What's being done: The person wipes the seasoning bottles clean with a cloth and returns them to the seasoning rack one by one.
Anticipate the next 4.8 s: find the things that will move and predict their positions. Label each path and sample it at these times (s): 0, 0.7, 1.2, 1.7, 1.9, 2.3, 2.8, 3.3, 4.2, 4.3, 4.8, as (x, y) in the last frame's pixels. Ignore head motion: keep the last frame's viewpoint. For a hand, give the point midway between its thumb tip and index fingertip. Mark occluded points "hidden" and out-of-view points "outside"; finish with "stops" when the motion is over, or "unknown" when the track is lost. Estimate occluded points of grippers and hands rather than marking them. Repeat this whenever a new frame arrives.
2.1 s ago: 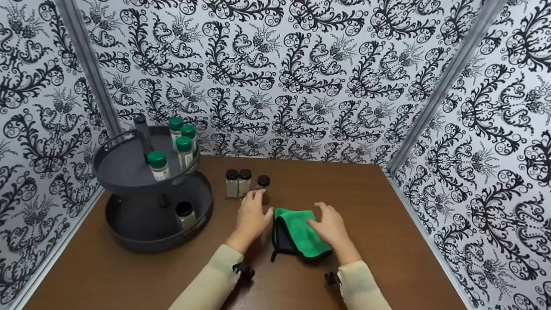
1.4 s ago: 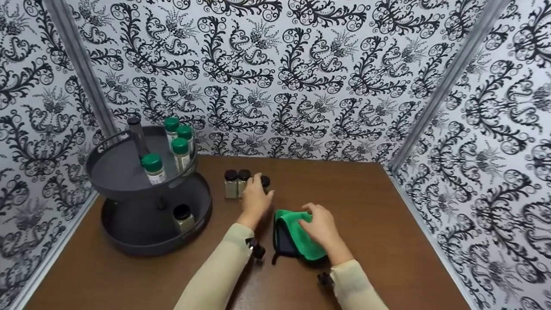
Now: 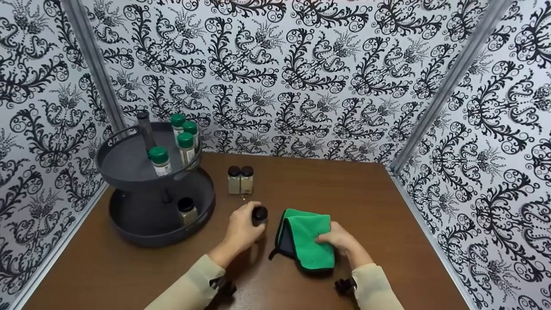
black-capped seasoning bottle: (259, 220) (262, 226) (262, 225) (263, 228) (263, 228) (268, 215) (273, 204) (269, 199) (274, 202) (269, 197) (274, 200)
green cloth with black trim: (307, 239) (307, 240) (307, 240) (307, 240) (307, 239) (303, 219) (295, 203) (283, 200) (285, 206) (284, 207) (288, 215)
left hand: (264, 216) (267, 226) (266, 230) (266, 233) (267, 233) (271, 220) (277, 210) (275, 206) (279, 207) (274, 201) (280, 203)
right hand: (317, 240) (313, 235) (314, 231) (315, 231) (314, 226) (308, 210) (303, 194) (287, 201) (289, 205) (286, 207) (290, 204)

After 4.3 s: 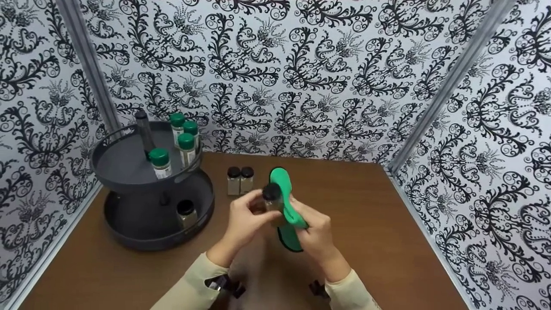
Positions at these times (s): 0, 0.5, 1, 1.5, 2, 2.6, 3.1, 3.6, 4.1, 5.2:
black-capped seasoning bottle: (274, 201) (279, 204) (267, 195) (280, 207) (279, 208) (279, 215) (275, 216) (274, 218) (277, 216) (271, 214)
green cloth with black trim: (288, 210) (293, 218) (285, 217) (294, 218) (293, 227) (290, 207) (287, 205) (292, 219) (295, 221) (290, 222)
left hand: (278, 204) (285, 206) (273, 199) (287, 209) (285, 210) (285, 220) (283, 216) stops

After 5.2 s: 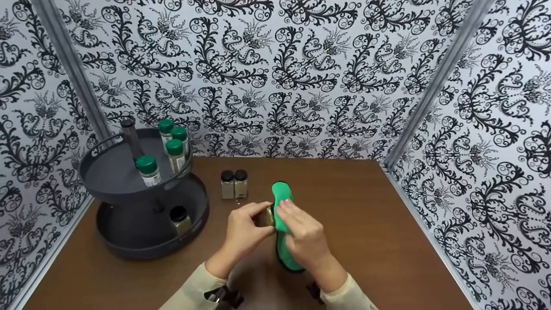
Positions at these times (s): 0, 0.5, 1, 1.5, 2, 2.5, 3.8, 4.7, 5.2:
black-capped seasoning bottle: (264, 217) (263, 216) (265, 218) (265, 218) (265, 202) (268, 202) (270, 205) (270, 205) (274, 208)
green cloth with black trim: (282, 224) (280, 225) (281, 226) (283, 225) (273, 246) (276, 246) (281, 232) (279, 233) (287, 222)
left hand: (277, 217) (274, 217) (275, 219) (276, 218) (270, 205) (272, 203) (274, 207) stops

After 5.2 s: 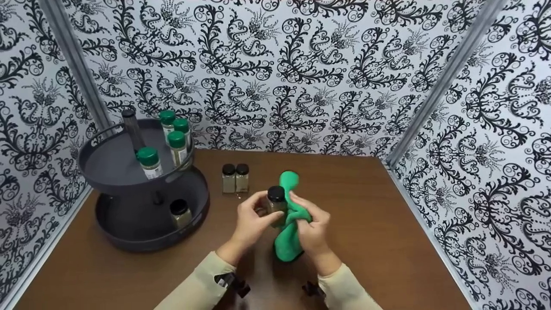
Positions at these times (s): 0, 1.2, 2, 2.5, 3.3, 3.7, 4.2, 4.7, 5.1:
black-capped seasoning bottle: (276, 203) (274, 203) (262, 205) (257, 214) stops
green cloth with black trim: (290, 219) (287, 229) (304, 214) (308, 213) (307, 214) (305, 215) (304, 215) (304, 214) (300, 217)
left hand: (279, 205) (277, 204) (265, 209) (257, 217) (259, 214) (262, 212) (260, 215) (259, 219) (261, 222)
right hand: (293, 205) (289, 206) (316, 197) (321, 196) (319, 198) (317, 198) (318, 198) (317, 198) (311, 202)

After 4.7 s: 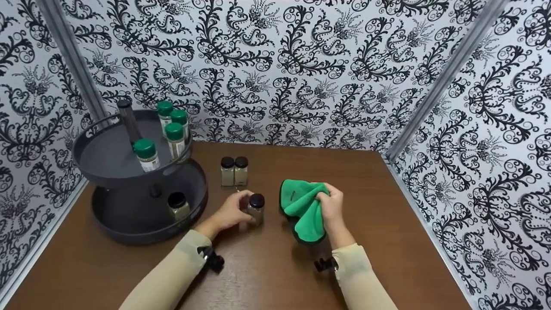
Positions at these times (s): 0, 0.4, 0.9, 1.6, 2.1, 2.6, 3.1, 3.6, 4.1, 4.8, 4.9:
black-capped seasoning bottle: (256, 208) (258, 210) (259, 208) (271, 192) (276, 197) (271, 192) (267, 188) (271, 192) (276, 198) (273, 195) (269, 191)
green cloth with black trim: (303, 208) (299, 211) (296, 212) (282, 217) (289, 217) (283, 225) (275, 227) (282, 225) (288, 212) (284, 217) (279, 225)
left hand: (258, 213) (260, 216) (263, 211) (277, 196) (280, 201) (278, 197) (272, 193) (277, 196) (282, 201) (277, 198) (274, 195)
right hand: (316, 192) (310, 196) (307, 197) (287, 198) (289, 197) (286, 199) (280, 204) (285, 201) (289, 195) (287, 199) (282, 202)

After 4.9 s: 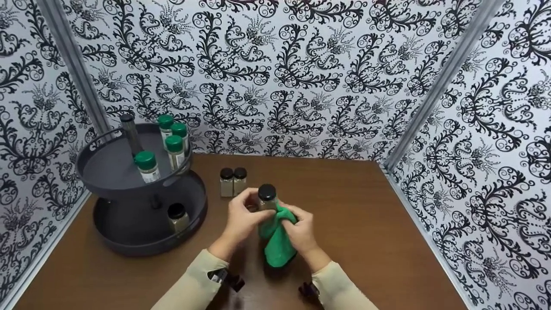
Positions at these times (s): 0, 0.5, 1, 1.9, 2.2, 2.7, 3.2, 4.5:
green cloth with black trim: (277, 234) (279, 229) (278, 233) (278, 236) (290, 221) (284, 229) (276, 237) (279, 237)
right hand: (280, 211) (283, 209) (282, 212) (280, 212) (290, 206) (285, 208) (279, 214) (281, 214)

